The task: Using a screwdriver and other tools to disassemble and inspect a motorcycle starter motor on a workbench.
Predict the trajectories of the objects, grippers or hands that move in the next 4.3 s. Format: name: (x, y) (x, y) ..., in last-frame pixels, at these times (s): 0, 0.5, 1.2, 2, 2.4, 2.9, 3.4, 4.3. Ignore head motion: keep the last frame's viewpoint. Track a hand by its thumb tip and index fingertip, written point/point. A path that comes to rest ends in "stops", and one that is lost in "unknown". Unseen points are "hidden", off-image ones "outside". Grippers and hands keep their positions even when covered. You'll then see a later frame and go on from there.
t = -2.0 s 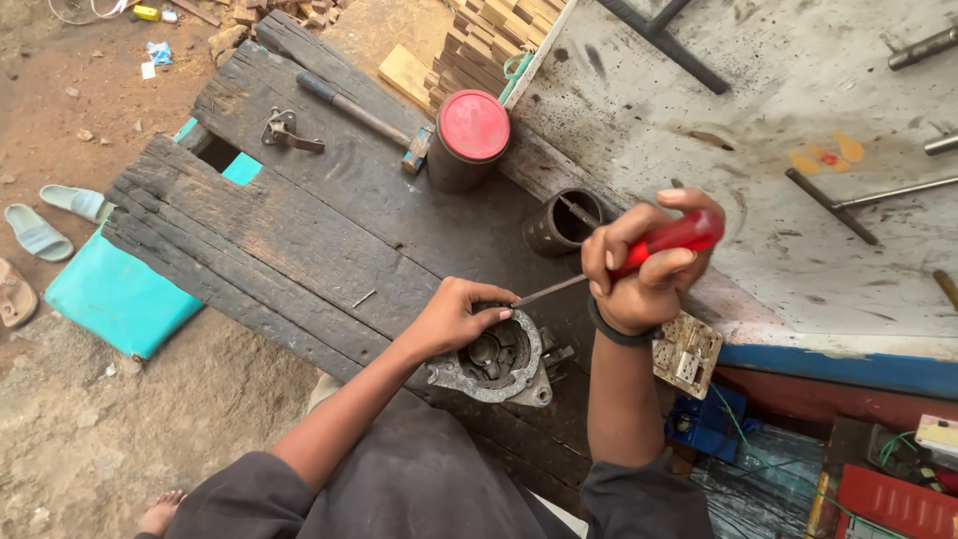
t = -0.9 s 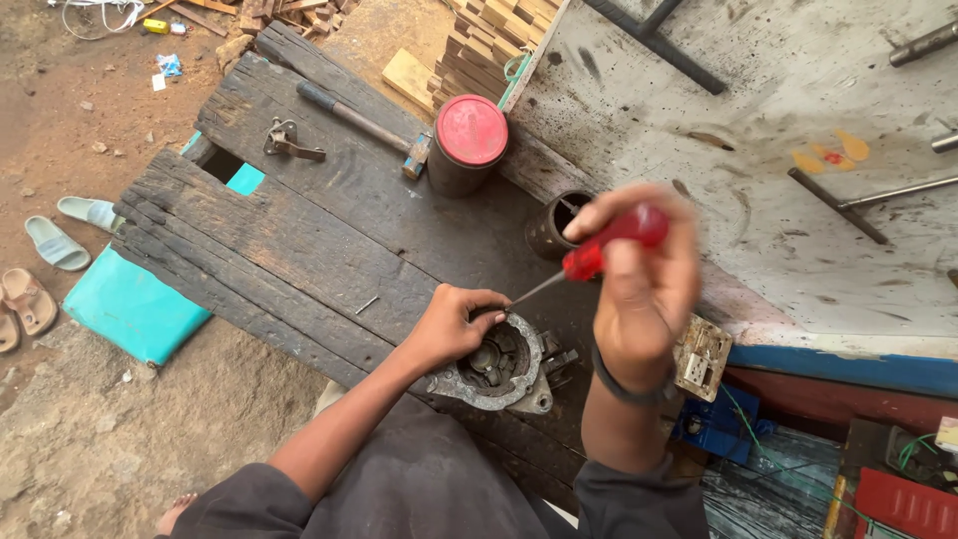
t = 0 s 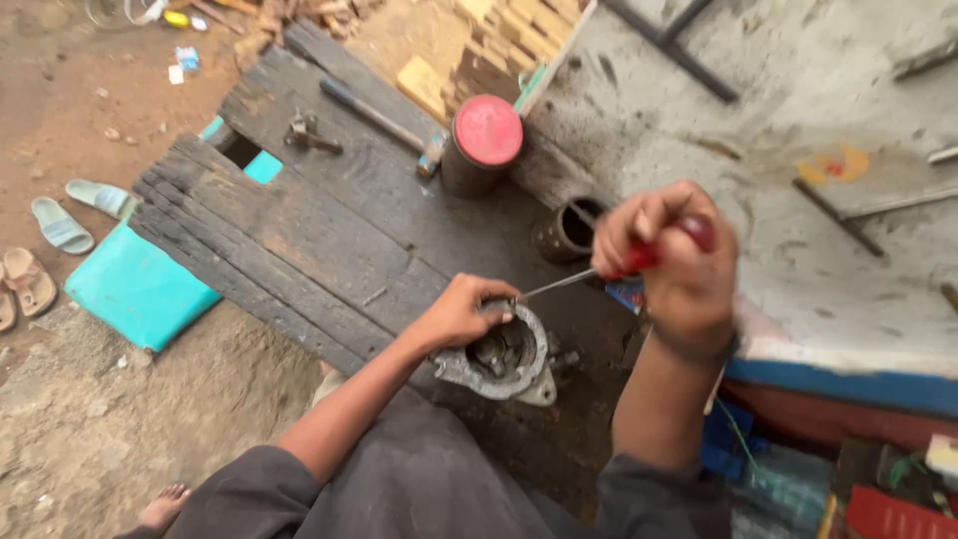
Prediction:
red-handled screwdriver: (626, 262) (612, 289) (606, 278) (597, 267) (599, 277) (696, 329) (684, 331) (641, 324)
right hand: (678, 273)/(667, 273) (691, 315)/(687, 303) (685, 158)/(684, 229) (610, 170)/(621, 203) (569, 329)/(614, 295) (842, 334)/(798, 322) (861, 316)/(787, 346) (737, 311)/(696, 340)

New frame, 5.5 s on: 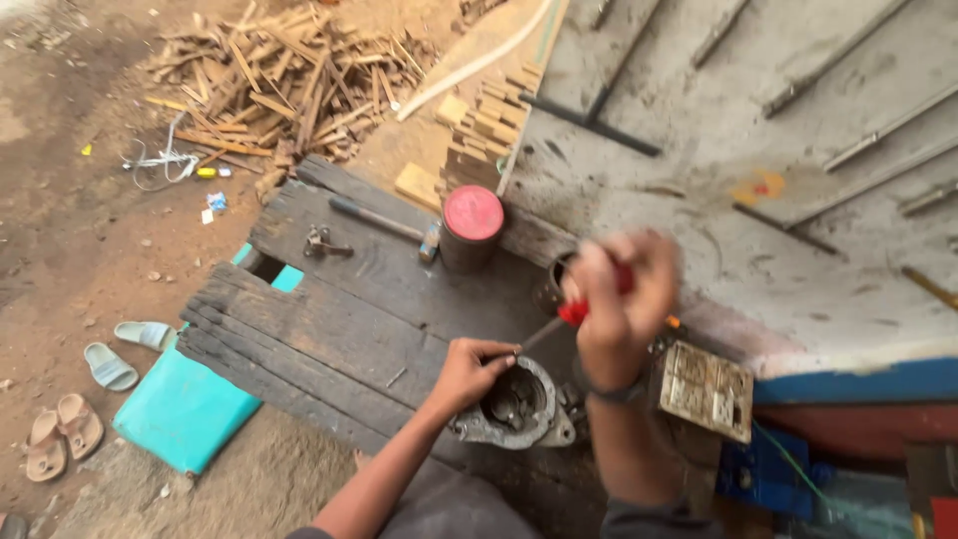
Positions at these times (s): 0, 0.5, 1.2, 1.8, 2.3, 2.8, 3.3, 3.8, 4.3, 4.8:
red-handled screwdriver: (573, 311) (552, 325) (558, 337) (590, 321) (595, 315) (561, 301) (547, 314) (546, 320) (537, 307) (553, 299)
right hand: (593, 256)/(621, 252) (573, 248)/(573, 296) (577, 270)/(570, 293) (641, 244)/(632, 258) (647, 231)/(634, 252) (563, 228)/(560, 245) (563, 245)/(559, 265) (567, 234)/(560, 278) (538, 225)/(552, 234) (564, 216)/(559, 246)

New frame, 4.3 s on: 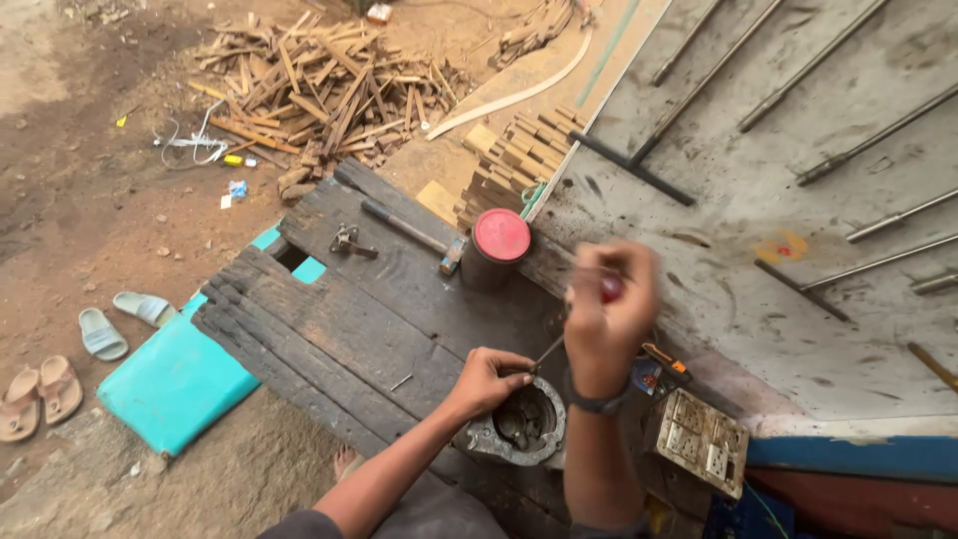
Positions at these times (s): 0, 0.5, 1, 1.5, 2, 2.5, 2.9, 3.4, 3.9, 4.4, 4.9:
red-handled screwdriver: (575, 325) (588, 320) (566, 342) (585, 354) (585, 336) (584, 338) (582, 341) (572, 339) (578, 317) (578, 312) (573, 333)
right hand: (586, 246)/(596, 257) (608, 241)/(599, 269) (632, 346)/(613, 346) (605, 291)/(601, 318) (644, 340)/(636, 329) (605, 297)/(600, 304) (619, 296)/(600, 313) (599, 289)/(584, 306) (557, 282)/(558, 291) (557, 272)/(561, 309) (603, 316)/(595, 319)

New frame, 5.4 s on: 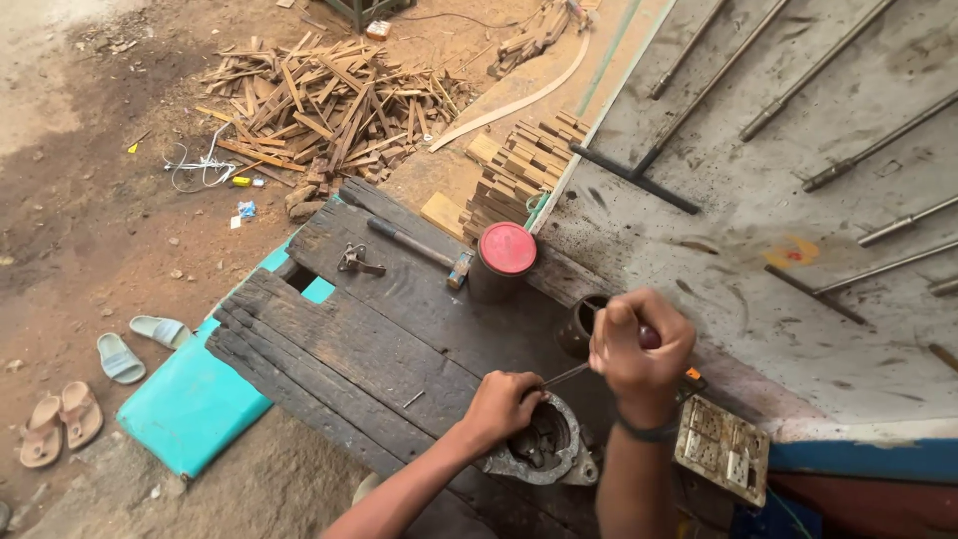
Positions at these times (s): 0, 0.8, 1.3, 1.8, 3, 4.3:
red-handled screwdriver: (596, 361) (568, 346) (555, 322) (586, 377) (596, 345) (573, 344)
left hand: (545, 393)/(542, 386) (528, 391)/(526, 384) (526, 388)/(525, 379) (529, 388)/(529, 377) (521, 395)/(530, 376) (525, 383)/(526, 372)
right hand: (617, 306)/(610, 324) (590, 279)/(587, 305) (555, 271)/(560, 274) (595, 400)/(610, 382) (639, 324)/(606, 344) (582, 265)/(586, 320)

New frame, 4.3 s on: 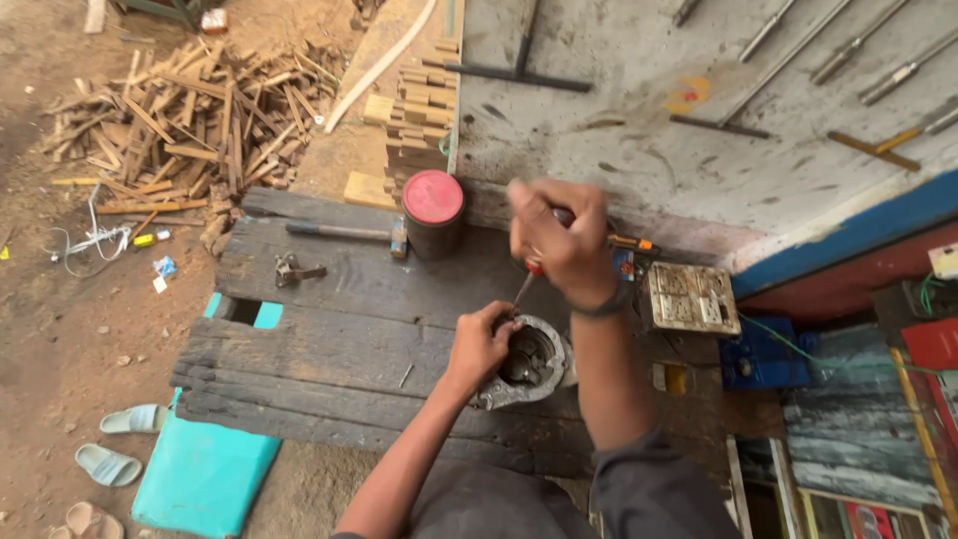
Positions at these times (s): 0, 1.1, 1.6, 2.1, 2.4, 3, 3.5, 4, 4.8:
red-handled screwdriver: (536, 266) (546, 253) (539, 263) (541, 268) (538, 245) (559, 263) (583, 291) (555, 248) (667, 246)
right hand: (514, 188)/(539, 240) (531, 214)/(549, 198) (538, 214)/(541, 208) (559, 184)/(559, 231) (537, 185)/(522, 186) (561, 254)/(553, 255) (641, 321)/(608, 301) (534, 219)/(569, 187) (746, 223)/(746, 176)

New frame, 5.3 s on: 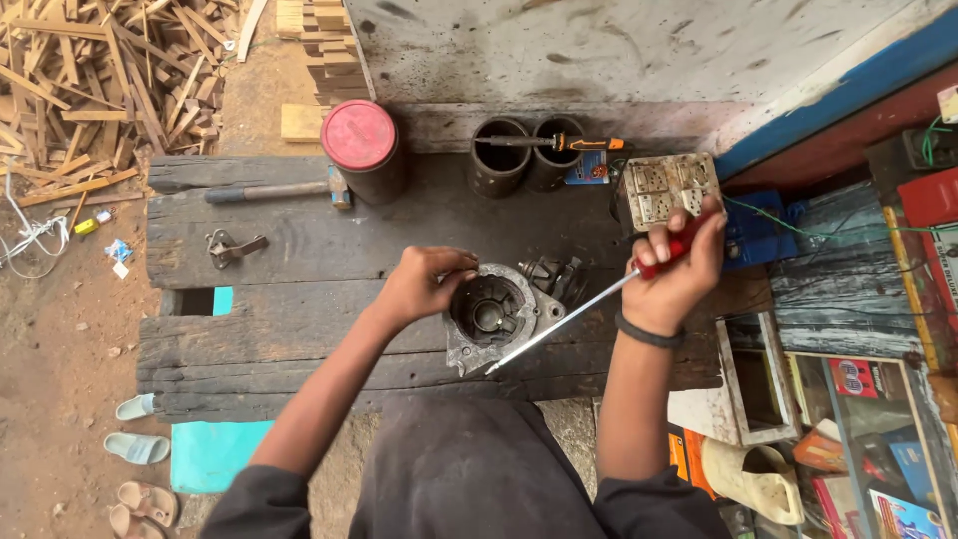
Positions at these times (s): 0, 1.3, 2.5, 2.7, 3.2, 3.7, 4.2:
red-handled screwdriver: (645, 266) (656, 312) (539, 197) (523, 197) (488, 184) (468, 179) (463, 180)
right hand: (730, 224)/(712, 203) (744, 282)/(729, 263) (597, 142)/(591, 107) (572, 153)/(557, 118) (523, 150)/(498, 111) (493, 148)/(468, 116) (501, 142)/(470, 117)

